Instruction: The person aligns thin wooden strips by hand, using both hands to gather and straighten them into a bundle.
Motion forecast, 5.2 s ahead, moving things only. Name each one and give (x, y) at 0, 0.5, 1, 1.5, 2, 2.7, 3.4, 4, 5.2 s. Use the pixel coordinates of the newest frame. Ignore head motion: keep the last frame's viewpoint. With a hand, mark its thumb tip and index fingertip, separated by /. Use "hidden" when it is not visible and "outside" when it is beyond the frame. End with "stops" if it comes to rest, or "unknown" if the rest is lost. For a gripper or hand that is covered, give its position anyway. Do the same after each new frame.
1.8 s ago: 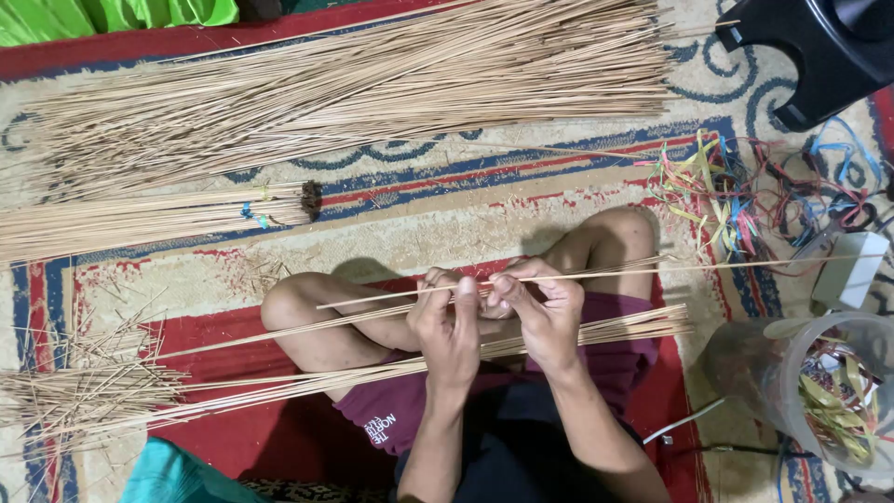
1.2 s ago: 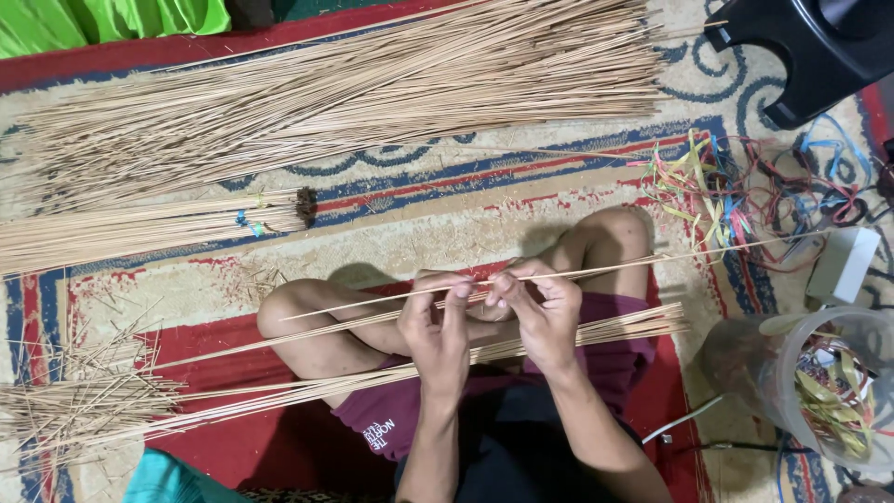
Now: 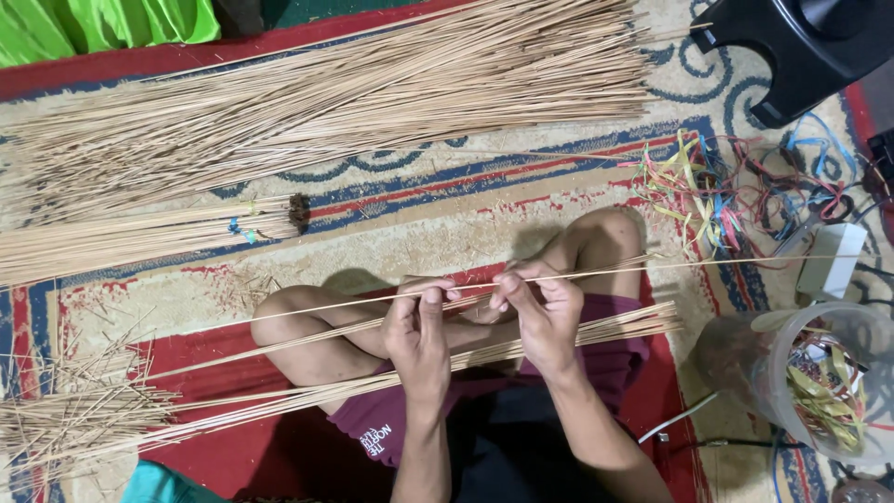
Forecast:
long thin wooden strip: (552, 277) (550, 284) (545, 286) (545, 285) (520, 289) (521, 283) (524, 280) (514, 292) (483, 292)
left hand: (434, 284)/(455, 283) (427, 292)/(446, 299) (449, 294)/(459, 301) (481, 301)/(482, 303) (473, 290)/(479, 293) (464, 291)/(470, 284) (446, 293)/(462, 287) (471, 304)/(497, 299) (451, 292)/(465, 288)
right hand: (505, 276)/(495, 282) (499, 288)/(491, 297) (508, 287)/(499, 295) (511, 281)/(506, 299) (502, 286)/(492, 292) (511, 285)/(497, 279) (536, 281)/(527, 278) (531, 277)/(535, 278) (528, 289)/(515, 289)

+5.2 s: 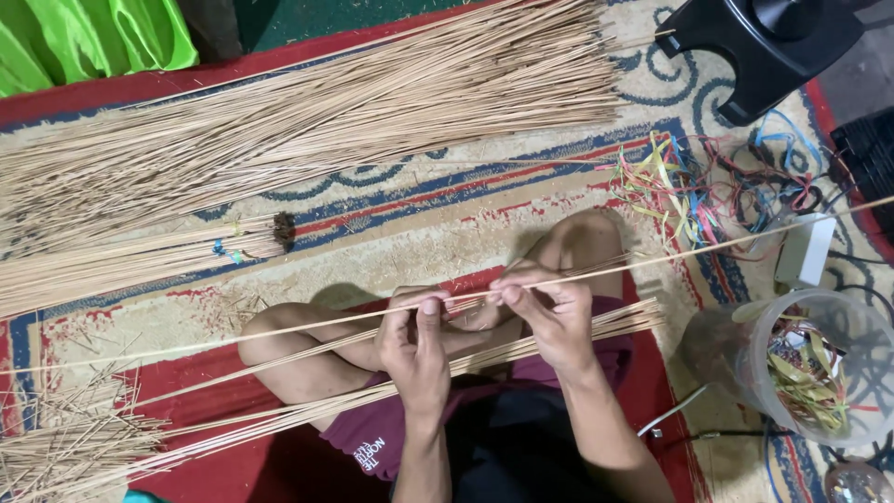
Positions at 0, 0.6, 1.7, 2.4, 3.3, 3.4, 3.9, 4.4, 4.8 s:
long thin wooden strip: (461, 296) (455, 294) (455, 291) (444, 300) (447, 296) (446, 300) (445, 301) (438, 303) (433, 306)
left hand: (430, 298)/(444, 294) (430, 297)/(439, 293) (430, 290)/(446, 288) (435, 292)/(451, 297) (427, 290)/(446, 294) (434, 292)/(453, 297) (419, 297)/(436, 305) (443, 295)/(455, 296) (446, 297)/(464, 297)
right hand: (504, 292)/(493, 292) (507, 283)/(507, 262) (504, 280)/(492, 276) (493, 288)/(485, 297) (509, 277)/(497, 277) (494, 290)/(487, 288) (492, 291)/(485, 293) (500, 283)/(490, 286) (494, 288)/(484, 289)

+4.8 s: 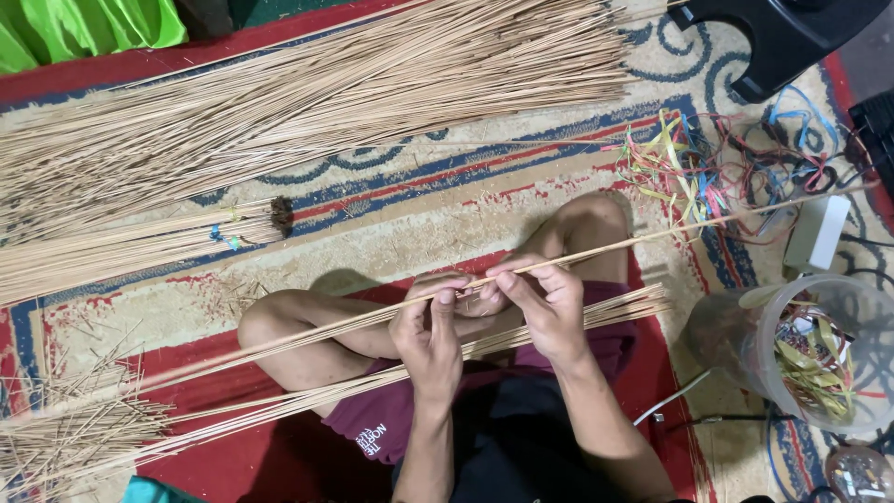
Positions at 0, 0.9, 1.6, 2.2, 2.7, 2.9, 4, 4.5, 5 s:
long thin wooden strip: (433, 295) (420, 292) (419, 287) (394, 296) (389, 295) (384, 298) (381, 299) (369, 302) (353, 301)
left hand: (447, 285)/(466, 285) (438, 282)/(439, 280) (406, 285)/(418, 280) (417, 285)/(431, 285) (410, 282)/(419, 283) (425, 282)/(434, 283) (436, 283)/(428, 287) (448, 280)/(436, 285) (430, 276)/(421, 276)
right hand: (497, 275)/(486, 277) (503, 265)/(489, 269) (504, 274)/(488, 272) (510, 274)/(498, 285) (517, 262)/(502, 263) (508, 269)/(495, 273) (515, 268)/(497, 289) (500, 271)/(483, 294) (517, 257)/(498, 279)

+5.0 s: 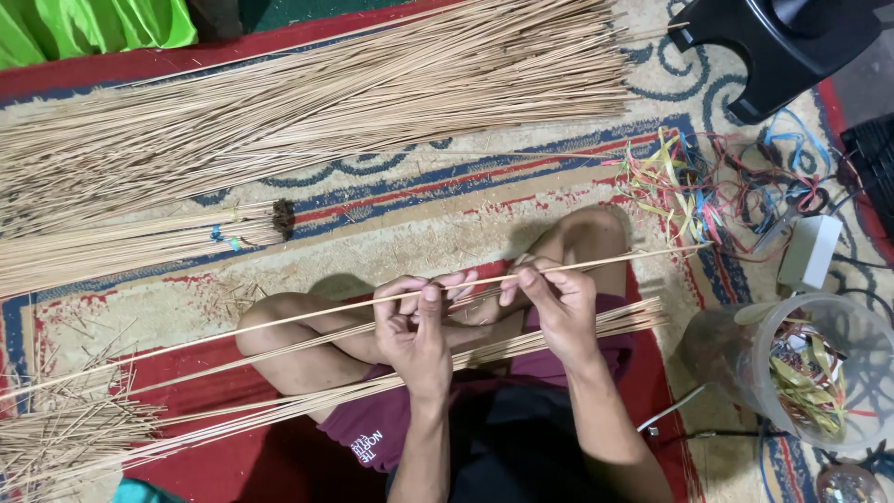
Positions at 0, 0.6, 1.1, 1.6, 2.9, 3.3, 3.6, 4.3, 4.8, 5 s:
long thin wooden strip: (358, 305) (357, 305) (353, 303) (334, 313) (314, 323) (306, 323) (297, 322) (286, 311) (282, 312) (278, 313)
left hand: (435, 282)/(427, 282) (423, 283)/(420, 286) (436, 287)/(426, 289) (423, 294)/(409, 297) (416, 300)/(400, 309) (432, 285)/(412, 290) (444, 282)/(429, 285) (429, 278)/(417, 289) (418, 286)/(408, 300) (416, 292)/(407, 304)
right hand: (521, 266)/(502, 287) (518, 286)/(501, 298) (515, 286)/(505, 284) (503, 295)/(497, 296) (510, 299)/(499, 307) (545, 268)/(521, 272) (520, 277)/(501, 291) (524, 283)/(506, 288) (524, 290)/(520, 283) (537, 283)/(524, 282)

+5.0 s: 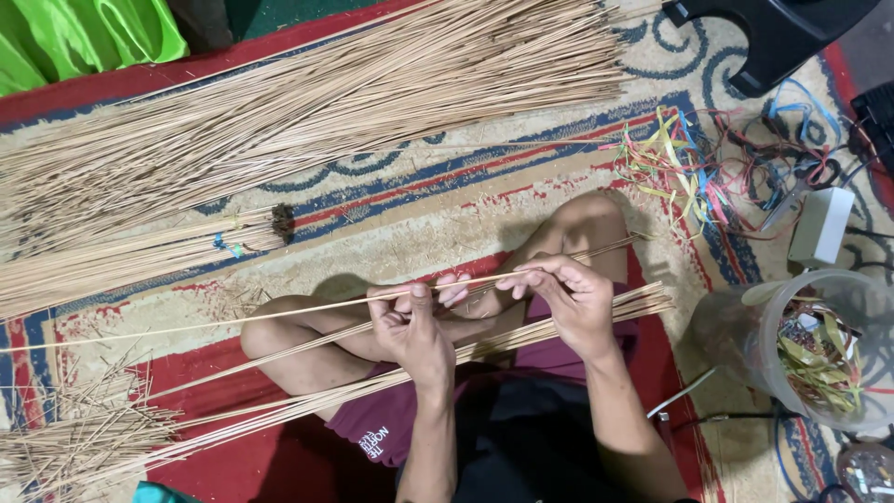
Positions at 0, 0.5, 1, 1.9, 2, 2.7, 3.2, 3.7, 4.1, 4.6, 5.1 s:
long thin wooden strip: (272, 316) (274, 330) (276, 343) (274, 326) (273, 326) (270, 320) (278, 341) (276, 331) (279, 315) (279, 325) (304, 334)
left hand: (410, 288)/(402, 300) (418, 285)/(406, 298) (435, 281)/(414, 293) (408, 286)/(397, 304) (410, 286)/(395, 303) (421, 276)/(407, 287) (426, 281)/(418, 297) (428, 275)/(418, 294) (432, 270)/(422, 282) (422, 270)/(435, 277) (423, 278)/(441, 304)
right hand: (526, 273)/(514, 272) (532, 263)/(516, 262) (495, 286)/(486, 295) (530, 268)/(510, 272) (527, 270)/(510, 274) (529, 281)/(525, 234) (508, 277)/(540, 237) (494, 315)/(519, 244) (490, 327)/(498, 251) (489, 317)/(485, 235) (561, 224)/(543, 233)

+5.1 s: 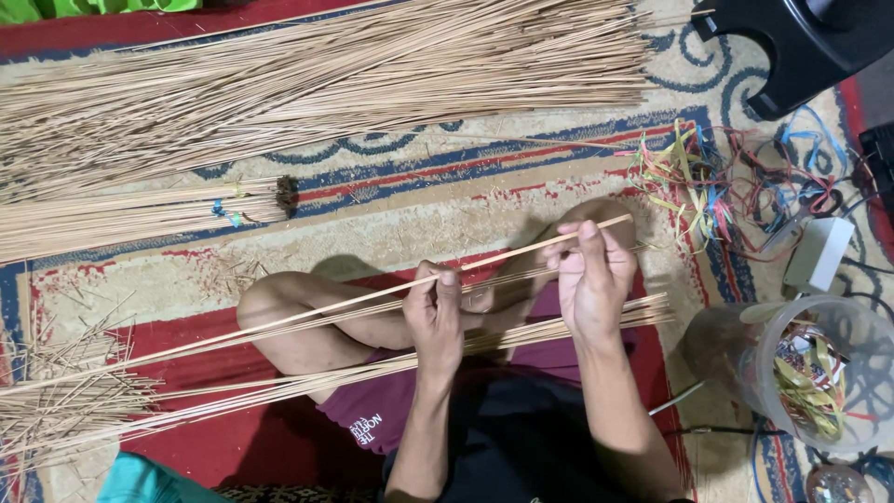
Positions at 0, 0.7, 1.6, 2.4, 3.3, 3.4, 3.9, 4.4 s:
long thin wooden strip: (316, 312) (353, 221) (348, 262) (353, 308) hidden hidden hidden hidden
left hand: (445, 266)/(459, 294) (407, 252)/(361, 218) (441, 275)/(444, 259) (425, 298)/(429, 297) (436, 291)/(441, 287) (436, 291)/(440, 287) (436, 289)/(442, 286) (425, 311)/(428, 301)
right hand: (589, 224)/(569, 231) (672, 215)/(644, 213) (541, 241)/(559, 246) (541, 279)/(542, 284) (551, 273)/(547, 264) (551, 271)/(546, 262) (548, 273)/(544, 261) (538, 280)/(536, 276)

